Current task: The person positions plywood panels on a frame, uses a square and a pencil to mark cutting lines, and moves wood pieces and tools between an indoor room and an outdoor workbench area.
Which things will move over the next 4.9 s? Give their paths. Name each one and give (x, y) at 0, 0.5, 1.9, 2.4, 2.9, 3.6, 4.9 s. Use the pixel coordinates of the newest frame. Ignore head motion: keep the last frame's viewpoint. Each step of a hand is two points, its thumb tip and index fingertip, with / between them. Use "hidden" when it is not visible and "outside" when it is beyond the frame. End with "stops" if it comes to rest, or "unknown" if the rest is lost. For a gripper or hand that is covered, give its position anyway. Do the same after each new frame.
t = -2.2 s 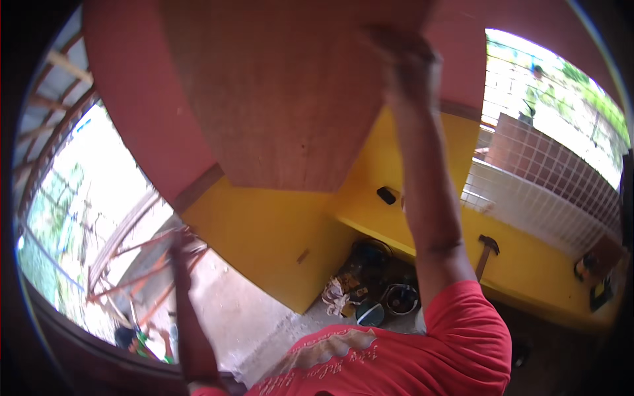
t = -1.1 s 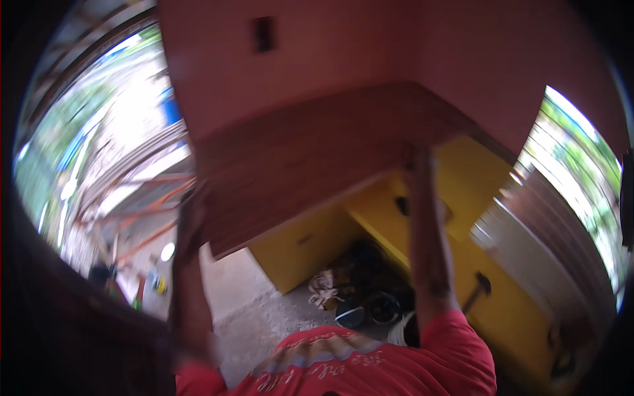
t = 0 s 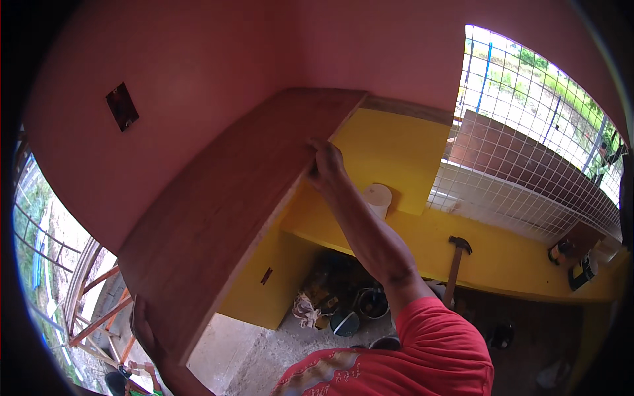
large brown plywood panel: (233, 193) (233, 185) (238, 160) (250, 160) (216, 198) (232, 179) (257, 102)
left hand: (136, 297)/(146, 289) (124, 305)/(136, 296) (118, 264)/(127, 259) (121, 259)/(132, 254) (105, 280)/(115, 275) (136, 337)/(154, 306) (246, 306)/(237, 290)
right hand: (310, 138)/(303, 138) (305, 139)/(297, 138) (312, 111)/(318, 113) (329, 109)/(339, 111) (331, 116)/(338, 103) (340, 107)/(350, 92) (407, 74)/(404, 52)

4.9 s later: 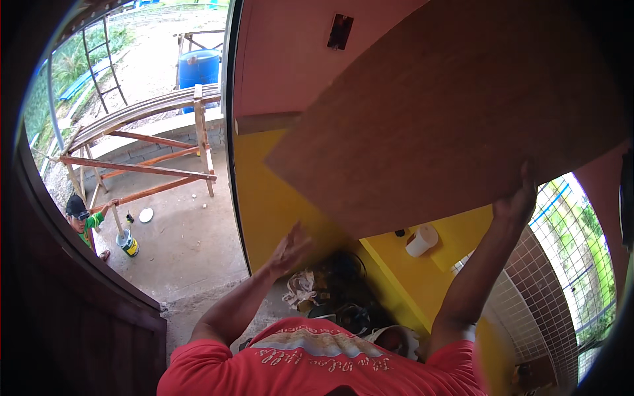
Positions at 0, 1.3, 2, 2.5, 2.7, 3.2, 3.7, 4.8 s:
large brown plywood panel: (451, 119) (349, 153) (332, 159) (331, 154) (326, 158) (338, 154) (332, 157) (343, 153)
left hand: (308, 239)/(301, 224) (270, 163)/(271, 178) (255, 144)/(271, 145) (242, 123)/(257, 127) (243, 121)/(257, 124) (228, 133)/(239, 136) (207, 133)/(217, 136) (219, 275)/(218, 285)
right hand: (527, 162)/(527, 151) (436, 161)/(432, 153) (441, 152)/(431, 145) (449, 157)/(448, 153) (437, 158)/(440, 154) (460, 158)/(460, 161) (454, 160)/(461, 154) (448, 222)/(444, 222)

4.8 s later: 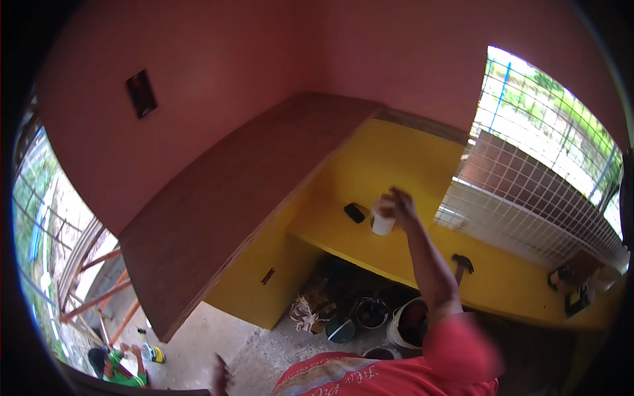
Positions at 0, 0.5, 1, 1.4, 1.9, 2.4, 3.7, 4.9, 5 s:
large brown plywood panel: (243, 193) (243, 193) (243, 193) (243, 193) (243, 193) (243, 193) (247, 214) (264, 200) (264, 200)
left hand: (211, 362)/(218, 367) (251, 353)/(252, 361) (273, 381)/(271, 387) (256, 395)/outside outside (182, 380)/(189, 383) (115, 263)/(128, 246) (195, 353)/(194, 352) (199, 360)/(199, 360)
right hand: (383, 189)/(380, 188) (363, 300)/(361, 303) (382, 320)/(383, 326) (339, 327)/(344, 329) (271, 350)/(278, 350) (290, 308)/(293, 308) (325, 133)/(322, 129) (331, 273)/(321, 278) (324, 288)/(317, 293)

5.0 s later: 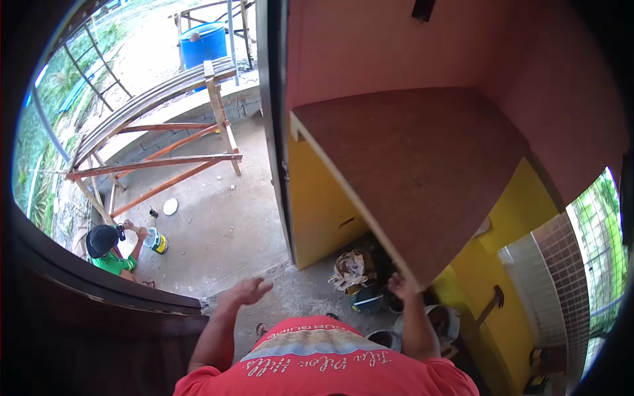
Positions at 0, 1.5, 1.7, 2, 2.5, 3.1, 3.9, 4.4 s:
left hand: (268, 284)/(261, 281) (205, 232)/(205, 241) (213, 213)/(216, 224) (213, 138)/(220, 159) (212, 97)/(220, 115) (276, 65)/(279, 77) (330, 78)/(327, 81) (353, 85)/(350, 88)
right hand: (417, 262)/(404, 263) (233, 212)/(234, 218) (219, 194)/(219, 197) (178, 146)/(175, 150) (196, 108)/(192, 114) (262, 62)/(255, 66) (325, 130)/(324, 133) (391, 120)/(391, 122)

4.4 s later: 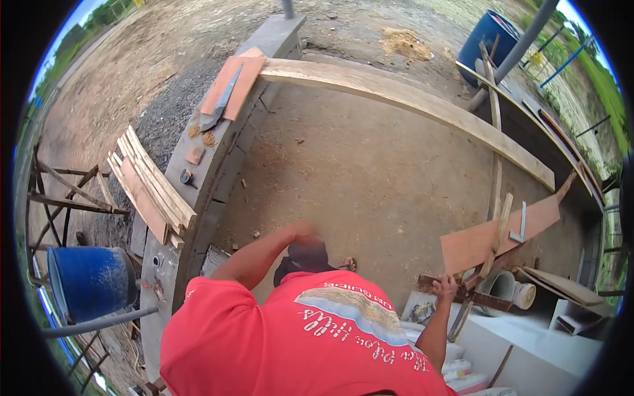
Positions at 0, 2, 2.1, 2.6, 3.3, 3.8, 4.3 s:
metal try square: (522, 226) (522, 226) (522, 226) (522, 226) (522, 226) (522, 226) (528, 255)
left hand: (323, 242)/(315, 238) (313, 188)/(324, 190) (336, 190)/(347, 192) (397, 189)/(400, 182) (500, 230)/(499, 224) (506, 240)/(507, 233) (534, 239)/(534, 237)
right hand: (444, 276)/(444, 275) (244, 157)/(244, 157) (239, 169)/(241, 167) (270, 221)/(269, 220) (347, 233)/(340, 236) (384, 252)/(376, 255) (341, 250)/(331, 251)

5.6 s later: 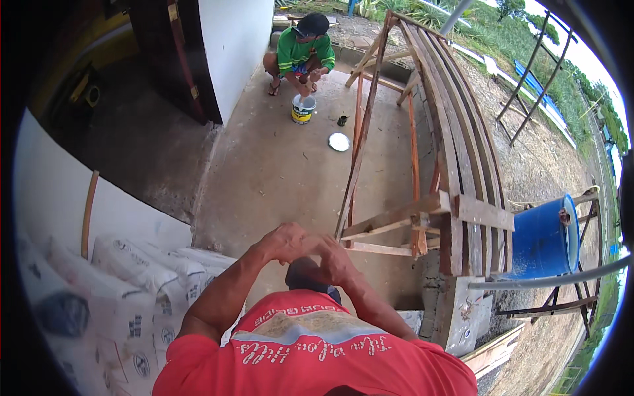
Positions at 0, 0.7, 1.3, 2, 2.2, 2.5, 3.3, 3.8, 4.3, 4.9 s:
metal try square: hidden (218, 110) (143, 95) (41, 118) (33, 132) hidden hidden hidden hidden hidden
left hand: (314, 243)/(299, 255) (201, 159)/(202, 166) (144, 130)/(147, 136) (117, 154)/(123, 165) (112, 169)/(116, 180) (106, 180)/(113, 184) (68, 186)/(77, 193) (87, 143)/(96, 140) unknown
right hand: (308, 261)/(307, 243) (220, 113)/(225, 114) (141, 96)/(144, 98) (47, 85)/(46, 94) unknown

